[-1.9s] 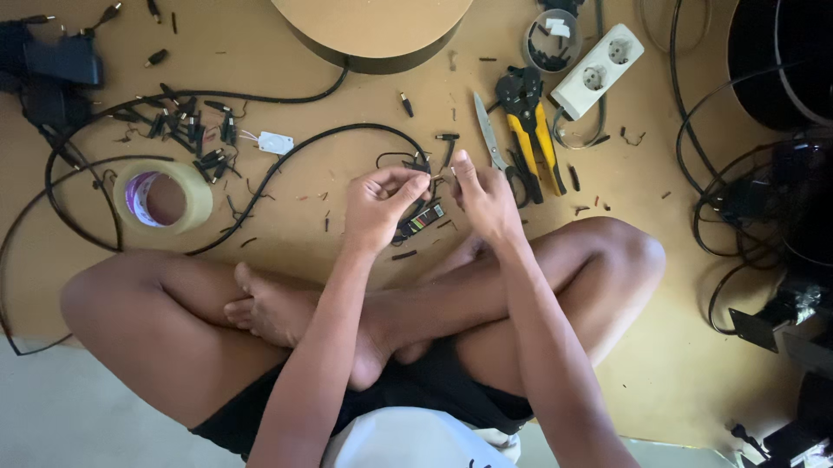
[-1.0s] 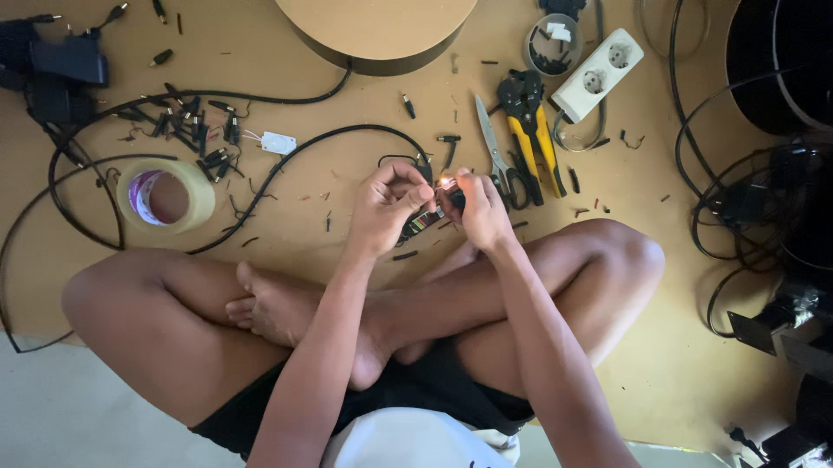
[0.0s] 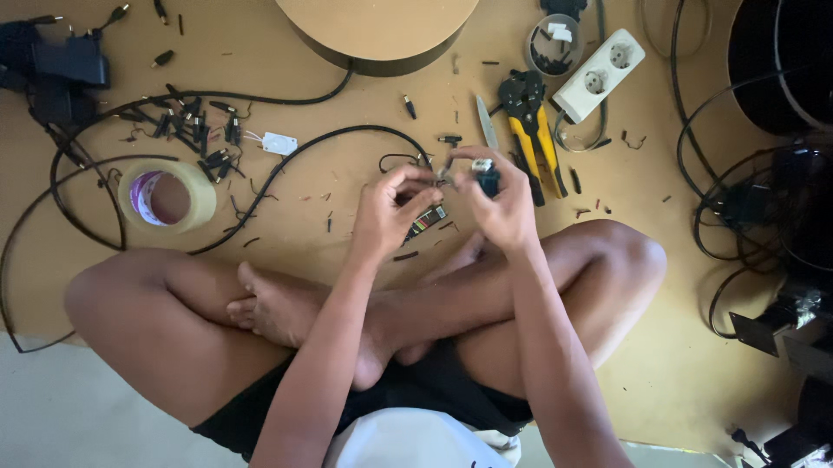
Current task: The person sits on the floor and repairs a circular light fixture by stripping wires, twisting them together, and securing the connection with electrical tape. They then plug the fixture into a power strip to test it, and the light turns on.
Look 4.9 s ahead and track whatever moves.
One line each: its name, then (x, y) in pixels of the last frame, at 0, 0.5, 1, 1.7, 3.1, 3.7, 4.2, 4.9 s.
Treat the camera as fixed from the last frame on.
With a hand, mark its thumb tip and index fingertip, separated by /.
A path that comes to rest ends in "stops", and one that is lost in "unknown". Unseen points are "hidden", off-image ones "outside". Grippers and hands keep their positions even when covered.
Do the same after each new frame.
blue lighter: (485, 177) (466, 191) (459, 191) (480, 182) hidden (477, 205) stops
left hand: (441, 192)/(437, 179) (440, 193)/(439, 180) (438, 191)/(439, 186) (421, 177)/(424, 173) (419, 176)/(417, 172) (419, 179)/(420, 173) (372, 158)/(380, 158) (366, 237)/(363, 228)
right hand: (458, 170)/(450, 154) (448, 188)/(438, 178) (445, 191)/(444, 181) (474, 189)/(481, 187) (458, 165)/(456, 164) (437, 182)/(433, 178) (495, 149)/(488, 147) (498, 148)/(500, 147)

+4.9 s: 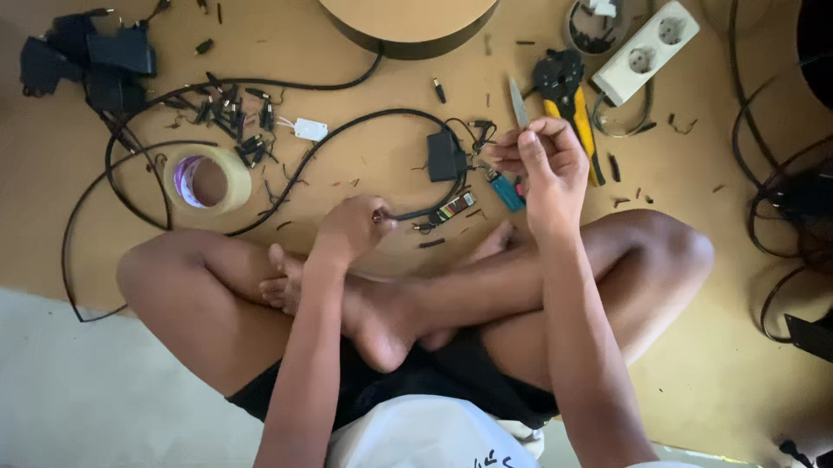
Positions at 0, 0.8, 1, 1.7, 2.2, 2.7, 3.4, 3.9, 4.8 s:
black power adapter with thin cord: (442, 156) (422, 140) (428, 148) (548, 167) (545, 174) (497, 148) stops
thick black light fixture cable: (328, 135) (331, 133) (330, 139) (323, 154) (320, 150) (314, 142) (320, 142) stops
left hand: (392, 222)/(389, 213) (357, 158)/(356, 158) (361, 161)/(361, 162) (399, 181)/(403, 172) (416, 150)/(426, 149) (419, 162)/(428, 154) (419, 160)/(425, 158) (427, 165)/(427, 161) (428, 167)/(430, 166)
right hand: (528, 131)/(531, 129) (559, 128)/(558, 121) (586, 129)/(586, 121) (629, 159)/(641, 147) (481, 155)/(481, 151) (453, 165)/(452, 163) (456, 162)/(456, 155) (452, 163)/(458, 158) (450, 168)/(446, 165)

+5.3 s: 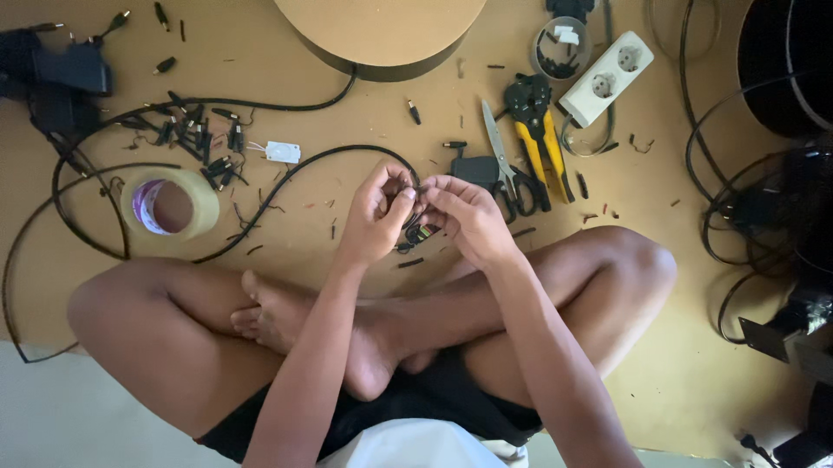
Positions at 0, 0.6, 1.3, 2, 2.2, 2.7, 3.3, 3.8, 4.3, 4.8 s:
thick black light fixture cable: (302, 164) (300, 164) (299, 165) (298, 165) (297, 164) (294, 190) (296, 192) (295, 176) (296, 175) (295, 194)
left hand: (407, 190)/(410, 188) (412, 192)/(413, 190) (409, 188)/(405, 185) (411, 190)/(411, 187) (414, 196)/(417, 197) (411, 202)/(398, 218) (421, 225)/(411, 225) (426, 224)/(420, 219) (415, 220)/(425, 206) (415, 213)/(430, 206)
right hand: (429, 190)/(422, 186) (429, 191)/(423, 187) (427, 188)/(420, 183) (426, 188)/(423, 184) (427, 189)/(424, 186) (418, 210)/(419, 208) (421, 215)/(417, 214) (423, 210)/(422, 209) (427, 199)/(430, 201) (427, 199)/(428, 201)

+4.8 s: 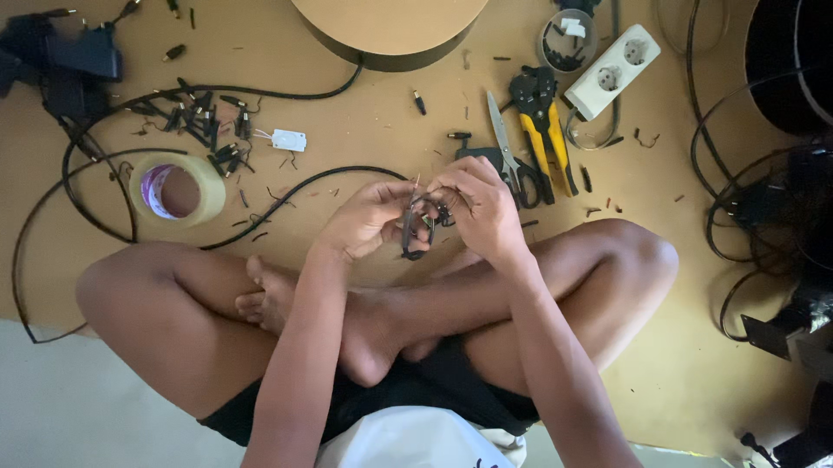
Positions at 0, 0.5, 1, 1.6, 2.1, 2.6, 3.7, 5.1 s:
left hand: (420, 204)/(434, 198) (425, 205)/(427, 207) (423, 207)/(420, 202) (416, 198)/(413, 190) (419, 202)/(421, 196) stops
right hand: (432, 189)/(433, 192) (430, 189)/(430, 189) (429, 191)/(428, 196) (442, 184)/(435, 177) (435, 195)/(432, 186) (437, 192)/(432, 193) (427, 209)/(437, 198) (434, 197)/(427, 196)

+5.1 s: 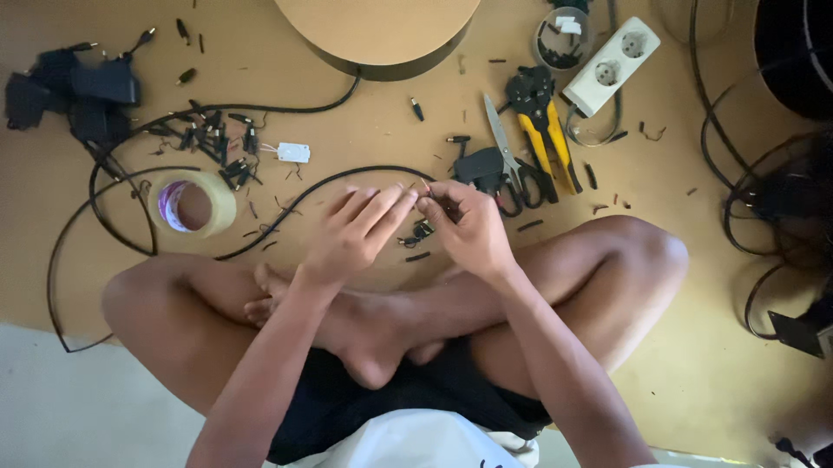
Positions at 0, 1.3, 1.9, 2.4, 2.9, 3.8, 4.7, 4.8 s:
left hand: (403, 205)/(414, 194) (394, 199)/(395, 176) (409, 210)/(408, 215) (391, 201)/(400, 191) (408, 211)/(416, 203) (403, 212)/(410, 190) (402, 203)/(403, 190) (406, 207)/(403, 186)

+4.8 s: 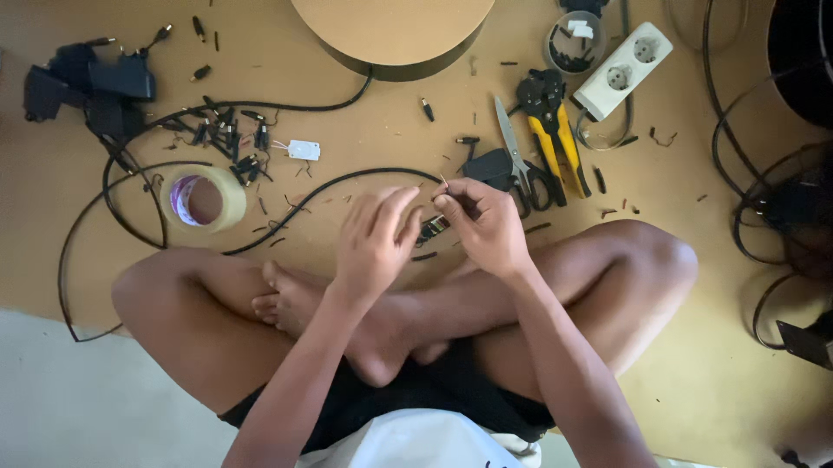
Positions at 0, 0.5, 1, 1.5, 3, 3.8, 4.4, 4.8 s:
left hand: (415, 207)/(414, 186) (417, 208)/(419, 210) (406, 203)/(409, 187) (421, 209)/(418, 210) (417, 213)/(413, 190) (416, 204)/(423, 216) (418, 211)/(426, 200) (420, 205)/(428, 218)

